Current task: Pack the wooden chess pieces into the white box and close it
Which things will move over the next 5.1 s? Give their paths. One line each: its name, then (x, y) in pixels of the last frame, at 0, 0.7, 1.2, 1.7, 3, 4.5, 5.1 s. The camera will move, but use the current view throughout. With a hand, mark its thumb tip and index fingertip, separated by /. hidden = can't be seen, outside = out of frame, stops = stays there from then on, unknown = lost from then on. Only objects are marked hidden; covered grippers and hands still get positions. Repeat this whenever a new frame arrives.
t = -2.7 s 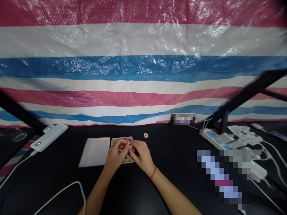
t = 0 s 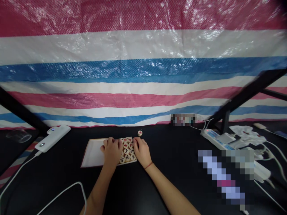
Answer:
round wooden chess piece: hidden hidden hidden (133, 138) hidden (144, 135) hidden
round wooden chess piece: hidden hidden hidden (122, 139) (126, 141) (144, 133) (144, 133)
left hand: (120, 141)/(119, 143) (120, 142)/(120, 140) (120, 143)/(121, 141) (123, 141)/(123, 138) (127, 144)/(126, 138) (124, 144)/(126, 138) (126, 140)/(124, 143)
right hand: (136, 140)/(133, 141) (134, 142)/(132, 142) (133, 140)/(132, 143) (131, 144)/(130, 136) (137, 139)/(137, 135) (145, 134)/(145, 132) (134, 141)/(133, 141)

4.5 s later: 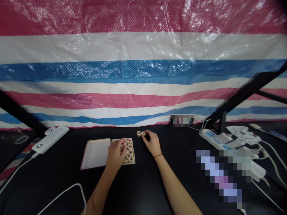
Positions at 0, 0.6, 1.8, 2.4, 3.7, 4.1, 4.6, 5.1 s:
round wooden chess piece: hidden hidden (121, 136) (134, 140) (148, 134) stops
left hand: (124, 145)/(126, 139) (125, 141)/(123, 143) (123, 139)/(121, 133) (130, 145)/(132, 140) (126, 142)/(128, 138) (138, 134)/(137, 131) (139, 134)/(138, 134) (125, 136)/(125, 134)
right hand: (144, 135)/(144, 132) (133, 142)/(133, 141) (149, 135)/(148, 135) (135, 142)/(134, 139) (148, 136)/(148, 134) stops

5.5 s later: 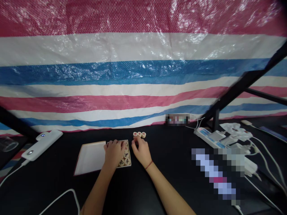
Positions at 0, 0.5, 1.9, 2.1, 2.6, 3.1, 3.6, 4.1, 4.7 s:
round wooden chess piece: hidden (127, 142) (148, 136) (148, 136) hidden hidden hidden hidden hidden
left hand: (124, 143)/(122, 146) (126, 143)/(126, 142) (123, 147)/(124, 141) (123, 148)/(126, 144) (122, 148)/(125, 145) (106, 145)/(108, 141) (111, 147)/(111, 148) (111, 150)/(112, 150) (112, 149)/(113, 148)
right hand: (134, 141)/(132, 140) (130, 146)/(128, 139) (151, 134)/(152, 132) (150, 136)/(150, 133) (149, 136)/(149, 133) (129, 143)/(127, 143) stops

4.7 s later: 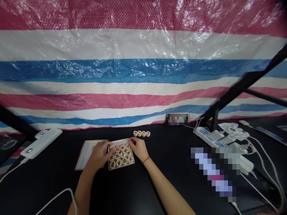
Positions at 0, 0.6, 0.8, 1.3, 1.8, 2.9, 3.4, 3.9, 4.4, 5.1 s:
round wooden chess piece: hidden (129, 141) (137, 139) (136, 140) (136, 140) hidden hidden hidden hidden hidden
round wooden chess piece: hidden (117, 142) (110, 140) (125, 145) (136, 138) stops
round wooden chess piece: hidden hidden hidden hidden hidden hidden hidden (126, 145) (141, 139) (140, 140)
round wooden chess piece: hidden hidden hidden hidden hidden hidden hidden (121, 144) (112, 139) (140, 137)
left hand: (113, 148)/(113, 147) (120, 143)/(118, 140) (113, 140)/(111, 137) (123, 149)/(126, 144) (117, 145)/(119, 139) (114, 147)/(114, 147) (116, 150)/(116, 151) (123, 145)/(122, 144) (115, 141)/(112, 136) (123, 147)/(124, 142)
right hand: (129, 140)/(127, 141) (129, 144)/(128, 138) (138, 140)/(137, 135) (125, 149)/(125, 145) (138, 140)/(137, 137) (130, 143)/(127, 140) (128, 144)/(125, 144) (127, 147)/(125, 142) (141, 139)/(141, 140) (140, 138)/(140, 135)

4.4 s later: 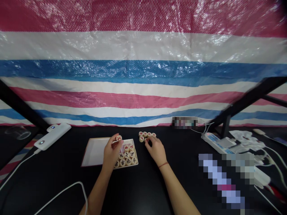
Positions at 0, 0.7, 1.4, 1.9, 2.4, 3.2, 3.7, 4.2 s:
round wooden chess piece: (119, 138) (147, 138) stops
round wooden chess piece: hidden hidden hidden hidden hidden (124, 143) (131, 146) (153, 140)
left hand: (121, 140)/(119, 135) (129, 146)/(130, 141) (124, 144)/(126, 142) (127, 147)/(126, 149) (127, 149)/(128, 149) (127, 144)/(127, 139) (131, 149)/(133, 144) (131, 148)/(132, 143)
right hand: (147, 140)/(146, 141) (146, 139)/(146, 136) (147, 141)/(146, 139) (134, 145)/(132, 143) (135, 145)/(133, 144) (151, 140)/(152, 141) (137, 146)/(138, 144) (152, 141)/(153, 138)

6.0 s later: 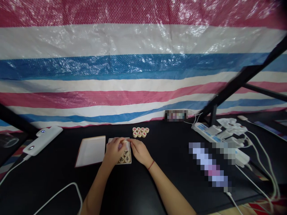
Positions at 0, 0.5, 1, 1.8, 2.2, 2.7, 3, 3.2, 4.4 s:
round wooden chess piece: (125, 142) (131, 141) (148, 136) (148, 137) hidden hidden hidden hidden hidden
round wooden chess piece: hidden (123, 141) (120, 138) (148, 135) stops
left hand: (124, 143)/(125, 140) (125, 142)/(124, 140) (121, 141)/(120, 135) (126, 145)/(127, 140) (125, 145)/(127, 140) (109, 146)/(110, 148) (110, 150)/(112, 152) (111, 151)/(114, 154) (120, 139)/(119, 137)
right hand: (132, 142)/(127, 141) (131, 144)/(130, 139) (149, 136)/(148, 136) (149, 136)/(149, 133) (149, 136)/(149, 135) (127, 143)/(125, 146) (126, 143)/(125, 147) (126, 143)/(126, 148) (134, 142)/(133, 136)

